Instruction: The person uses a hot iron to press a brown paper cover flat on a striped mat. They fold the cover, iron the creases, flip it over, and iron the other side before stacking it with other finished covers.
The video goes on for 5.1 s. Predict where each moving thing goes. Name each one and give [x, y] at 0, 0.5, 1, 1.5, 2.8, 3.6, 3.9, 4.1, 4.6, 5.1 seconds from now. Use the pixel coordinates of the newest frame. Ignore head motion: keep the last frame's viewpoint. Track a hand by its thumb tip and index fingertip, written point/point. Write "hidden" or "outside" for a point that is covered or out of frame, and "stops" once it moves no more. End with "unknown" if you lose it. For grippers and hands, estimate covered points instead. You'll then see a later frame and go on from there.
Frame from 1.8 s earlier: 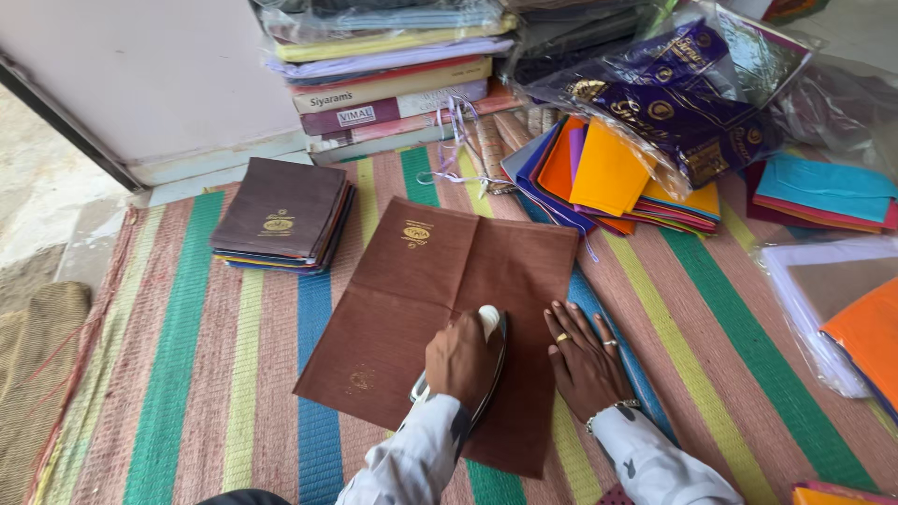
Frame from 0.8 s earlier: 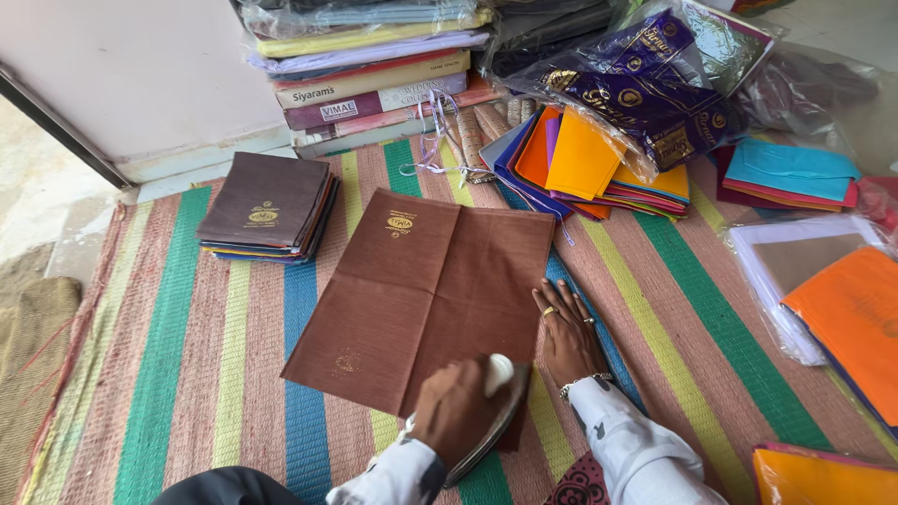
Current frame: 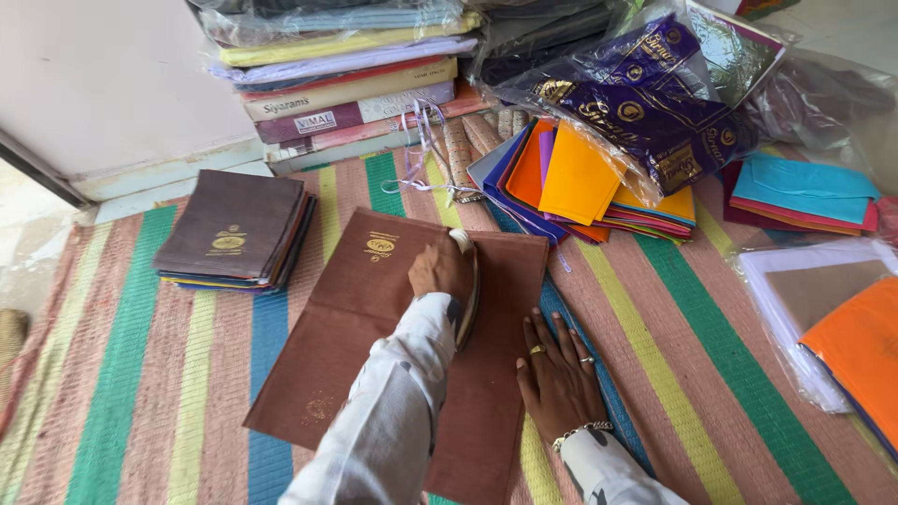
white electric iron: [453, 288] [460, 307] [488, 310] [510, 283] [425, 318] [406, 297] [374, 359] [373, 303] [322, 362] [435, 401]
left hand: [472, 249]/[455, 253] [483, 265]/[461, 273] [522, 270]/[497, 276] [535, 246]/[513, 250] [443, 287]/[424, 283] [425, 265]/[406, 263] [393, 313]/[372, 320] [394, 268]/[370, 274] [336, 318]/[315, 318] [456, 348]/[432, 363]
right hand: [523, 362]/[532, 318] [523, 364]/[532, 320] [520, 366]/[534, 324] [533, 353]/[542, 329] [507, 368]/[524, 319] [505, 371]/[521, 319] [505, 376]/[519, 323] [505, 374]/[518, 321] [507, 370]/[521, 320] [547, 363]/[551, 319]

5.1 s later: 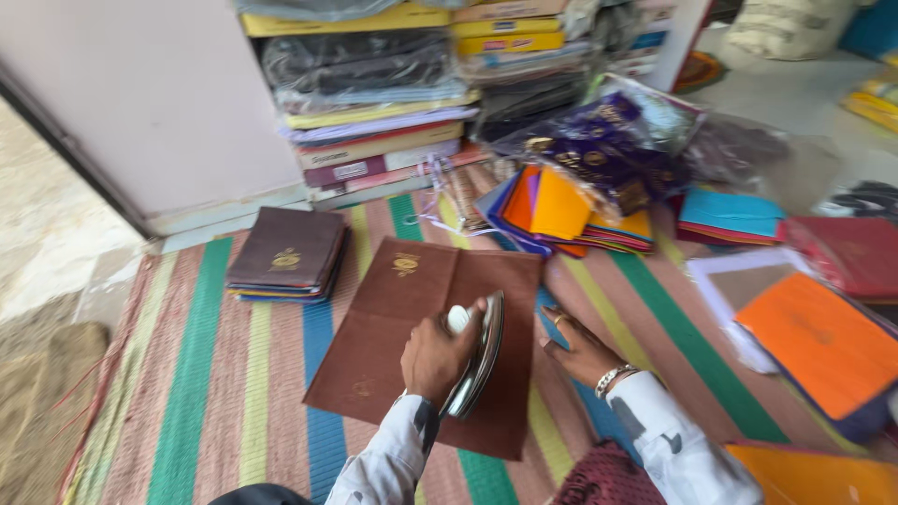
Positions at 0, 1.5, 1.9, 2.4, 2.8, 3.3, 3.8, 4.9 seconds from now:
brown cover with gold logo: [427, 337] [427, 337] [432, 335] [436, 342] [454, 297] [521, 293] [542, 339] [450, 331]
white electric iron: [466, 353] [626, 283] stops
left hand: [482, 309]/[462, 329] [491, 319]/[479, 311] [369, 345]/[349, 329] [355, 343]/[334, 316] [396, 277]/[407, 262] [376, 234]/[345, 179] [429, 300]/[458, 303] [325, 303]/[327, 297]
right hand: [546, 342]/[547, 309] [523, 325]/[518, 313] [478, 379]/[471, 354] [462, 396]/[460, 361] [432, 392]/[463, 331] [566, 277]/[553, 253] [605, 272]/[590, 257] [557, 304]/[551, 288]

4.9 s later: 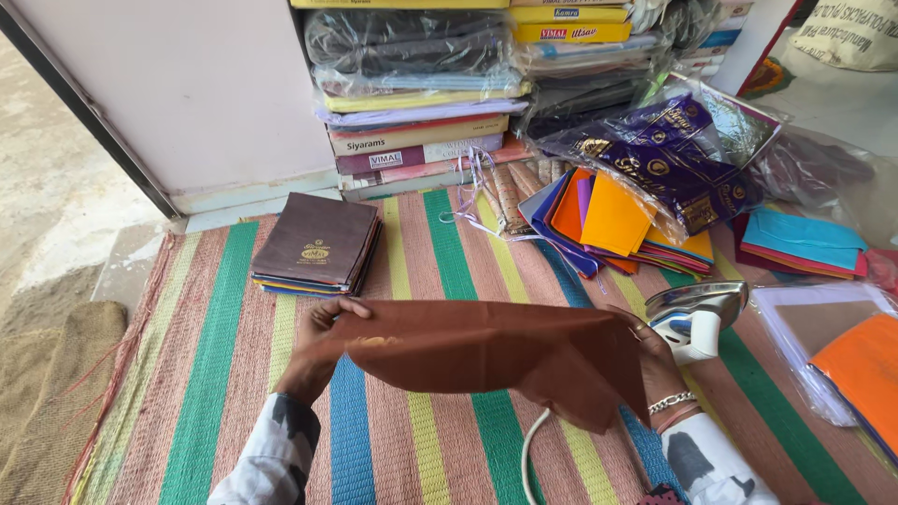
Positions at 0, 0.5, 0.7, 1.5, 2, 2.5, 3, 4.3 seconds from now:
brown cover with gold logo: [491, 353] [462, 357] [475, 344] [468, 260] [456, 329] [470, 338] stops
white electric iron: [695, 320] [695, 320] [695, 320] [695, 320] [695, 320] [695, 320] [695, 320] [433, 390]
left hand: [363, 316]/[366, 310] [347, 316]/[359, 308] [321, 305]/[355, 308] [388, 345]/[396, 323] [469, 412]/[484, 401] [534, 431]/[529, 396] [732, 395]/[693, 344] [451, 344]/[429, 343]
right hand: [617, 337]/[609, 317] [578, 351]/[585, 323] [584, 332]/[595, 299] [549, 196]/[562, 183] [545, 310]/[542, 304] [575, 360]/[565, 338] [727, 345]/[734, 347] [494, 368]/[504, 329]

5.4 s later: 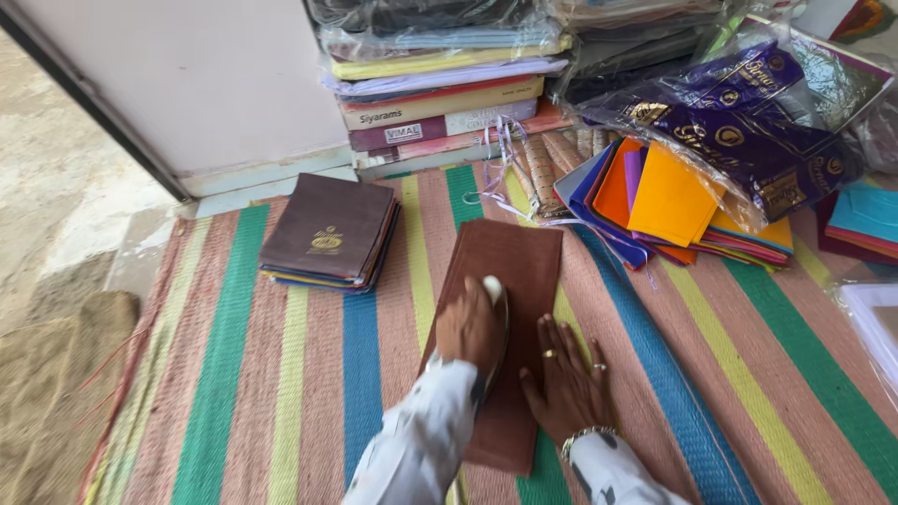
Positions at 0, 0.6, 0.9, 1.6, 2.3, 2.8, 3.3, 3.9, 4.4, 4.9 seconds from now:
brown cover with gold logo: [498, 337] [498, 337] [498, 337] [498, 337] [498, 337] [498, 337] [498, 337] [498, 337] [498, 337] [480, 341]
white electric iron: [481, 337] [472, 343] [482, 265] [516, 314] [502, 425] [527, 299] [511, 379] [428, 364] [398, 345] [373, 329]
left hand: [492, 294]/[477, 292] [494, 300]/[470, 303] [500, 225]/[480, 221] [537, 272]/[516, 275] [529, 381]/[509, 385] [539, 261]/[525, 264] [530, 335]/[513, 339] [415, 321]/[395, 342] [380, 310]/[359, 327] [347, 297]/[332, 312]
right hand: [526, 369]/[546, 319] [526, 374]/[544, 322] [536, 358]/[546, 317] [571, 367]/[582, 318] [581, 369]/[587, 325] [577, 366]/[579, 323] [579, 362]/[578, 326] [572, 361]/[565, 335] [493, 401]/[495, 374] [397, 463]/[422, 401]

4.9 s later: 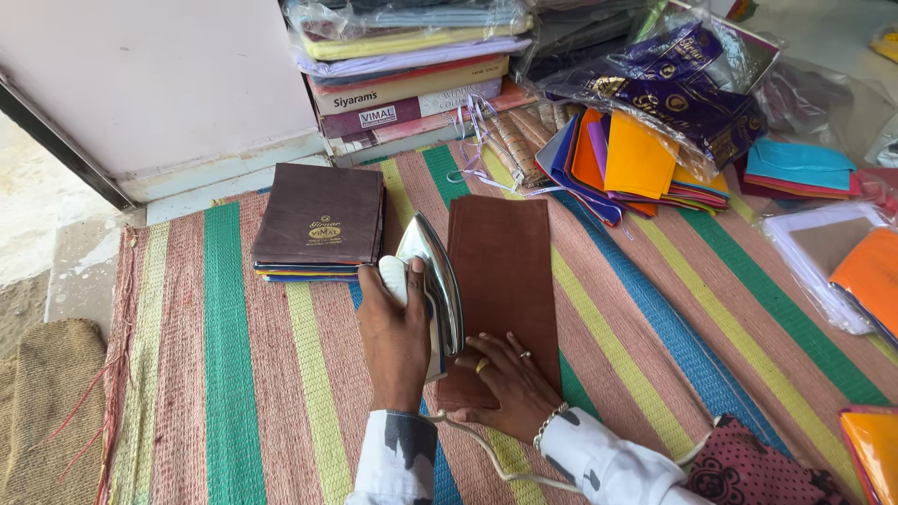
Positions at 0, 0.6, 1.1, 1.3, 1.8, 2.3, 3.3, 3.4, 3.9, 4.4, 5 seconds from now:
brown cover with gold logo: [501, 302] [554, 237] [519, 285] [518, 294] [527, 293] stops
white electric iron: [420, 297] [410, 273] [434, 282] [447, 288] [491, 343] [492, 298] [492, 234] [494, 263] [509, 236] [545, 291] [551, 265]
left hand: [416, 261]/[394, 280] [404, 264]/[383, 273] [432, 267]/[413, 285] [447, 273]/[426, 286] [513, 301]/[483, 292] [495, 258]/[478, 263] [497, 197]/[479, 200] [499, 226]/[483, 231] [519, 203]/[499, 207] [557, 246]/[536, 251] [560, 224]/[543, 229]
right hand: [457, 421]/[464, 362] [604, 228]/[604, 220] [541, 361]/[552, 356] [541, 374]/[559, 368] [550, 311]/[552, 271] [553, 310]/[555, 270] [554, 306]/[560, 264] [553, 309]/[563, 266] [565, 300]/[567, 261] [581, 298]/[594, 251] [589, 295]/[586, 261]

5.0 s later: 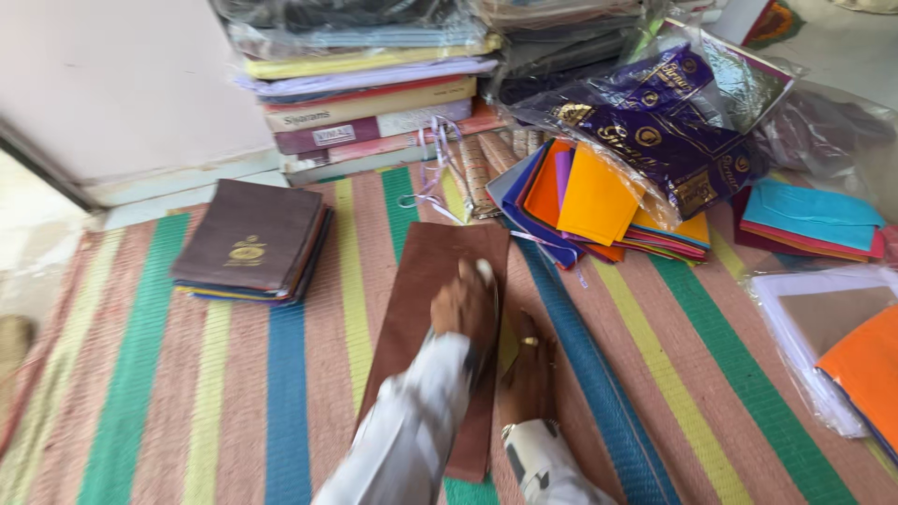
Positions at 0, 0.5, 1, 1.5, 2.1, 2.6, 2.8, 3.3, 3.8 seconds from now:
brown cover with gold logo: [438, 341] [438, 341] [438, 341] [438, 341] [438, 341] [438, 341] [438, 341] [448, 346] [420, 353]
white electric iron: [474, 317] [460, 384] [423, 414] [382, 369] [363, 390] [283, 334] [276, 333] [268, 337] [261, 338]
left hand: [488, 273]/[471, 276] [473, 340]/[458, 342] [427, 383]/[412, 357] [390, 319]/[374, 326] [359, 354]/[331, 351] [241, 316]/[263, 323] [235, 316]/[258, 319] [227, 322]/[247, 323] [218, 325]/[240, 339]
right hand: [512, 356]/[513, 317] [513, 359]/[510, 322] [486, 360]/[495, 322] [487, 360]/[493, 322] [481, 360]/[492, 322] [481, 356]/[501, 324] [481, 352]/[506, 322] [488, 344]/[519, 302] [459, 307]/[465, 295]

